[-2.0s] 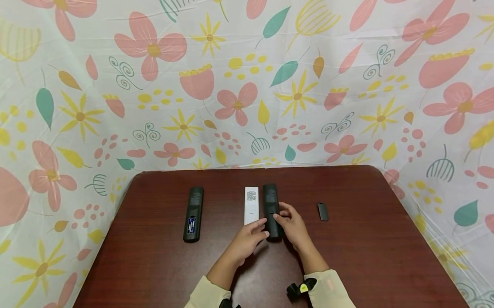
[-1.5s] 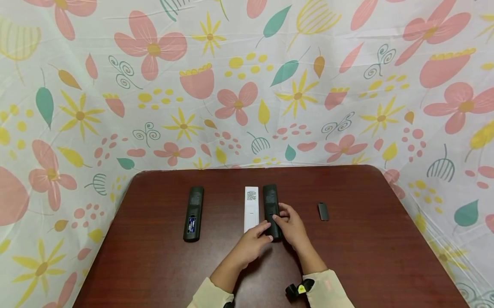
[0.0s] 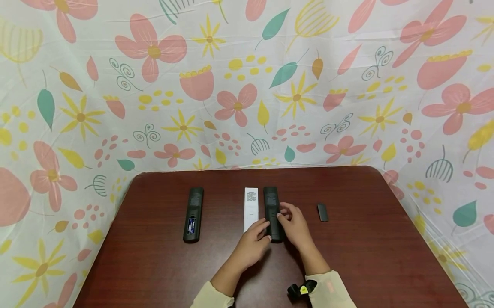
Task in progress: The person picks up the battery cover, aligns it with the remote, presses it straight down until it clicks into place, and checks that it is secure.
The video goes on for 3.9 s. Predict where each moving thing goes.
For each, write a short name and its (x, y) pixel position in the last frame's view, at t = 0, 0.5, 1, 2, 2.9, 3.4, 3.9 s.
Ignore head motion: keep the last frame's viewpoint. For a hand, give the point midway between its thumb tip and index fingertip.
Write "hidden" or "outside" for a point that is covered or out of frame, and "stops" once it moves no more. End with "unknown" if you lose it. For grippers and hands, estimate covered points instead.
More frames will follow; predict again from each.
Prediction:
left hand: (278, 228) (260, 219) (246, 213) (213, 210) (197, 214) (196, 216) (197, 218)
right hand: (287, 208) (291, 207) (298, 206) (315, 207) (330, 208) stops

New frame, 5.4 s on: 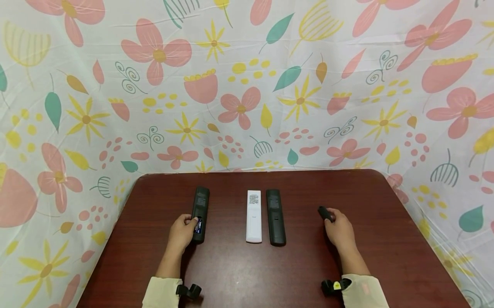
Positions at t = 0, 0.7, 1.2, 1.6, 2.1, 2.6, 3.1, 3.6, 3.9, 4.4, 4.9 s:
black remote control: (200, 215) (203, 213) (212, 211) (221, 209) (229, 206) (237, 205) (242, 204) (247, 204) (251, 205) (254, 206) (255, 207)
black battery cover: (325, 213) (317, 210) (311, 208) (305, 207) (297, 206) (290, 205) (284, 206) (275, 207) (270, 209) (266, 209) (261, 214)
left hand: (202, 217) (205, 215) (214, 212) (224, 211) (234, 209) (241, 209) (246, 209) (251, 210) (255, 212) (257, 215) (259, 217)
right hand: (335, 214) (326, 209) (320, 205) (313, 205) (306, 205) (299, 204) (291, 204) (281, 207) (277, 207) (274, 207) (269, 210)

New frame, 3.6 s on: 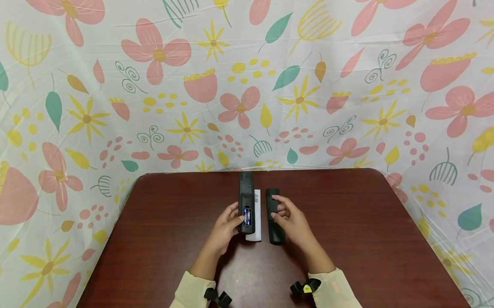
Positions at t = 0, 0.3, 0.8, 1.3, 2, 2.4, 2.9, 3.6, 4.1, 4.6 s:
black remote control: (246, 203) (250, 204) (253, 205) (254, 206) stops
black battery cover: (274, 206) (269, 208) (266, 208) (260, 213) (257, 216) (257, 216) (256, 217) (255, 218) (255, 219) (255, 223)
left hand: (251, 209) (254, 211) (257, 214) stops
right hand: (280, 206) (277, 206) (274, 206) (269, 209) (266, 211) (265, 212) (264, 213) (270, 204) stops

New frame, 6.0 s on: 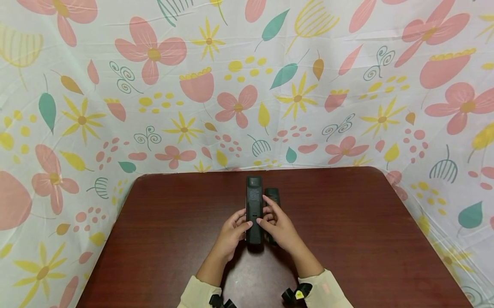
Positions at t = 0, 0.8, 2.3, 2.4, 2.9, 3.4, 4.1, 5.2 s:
black remote control: (254, 210) (253, 210) (239, 208) (238, 209) (236, 212) (234, 214) stops
black battery cover: (254, 226) (253, 226) (240, 220) (239, 221) (237, 223) (234, 225) stops
left hand: (259, 215) (257, 214) (243, 211) (243, 211) (240, 212) (238, 213) (237, 215) (234, 217)
right hand: (268, 207) (266, 208) (255, 221) (254, 222) (251, 225) (249, 228) (245, 231) (243, 238)

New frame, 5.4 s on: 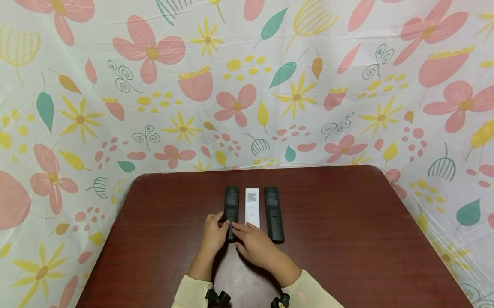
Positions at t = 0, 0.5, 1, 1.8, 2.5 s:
right hand: (242, 237) (242, 237) (242, 237) (242, 233) (250, 225)

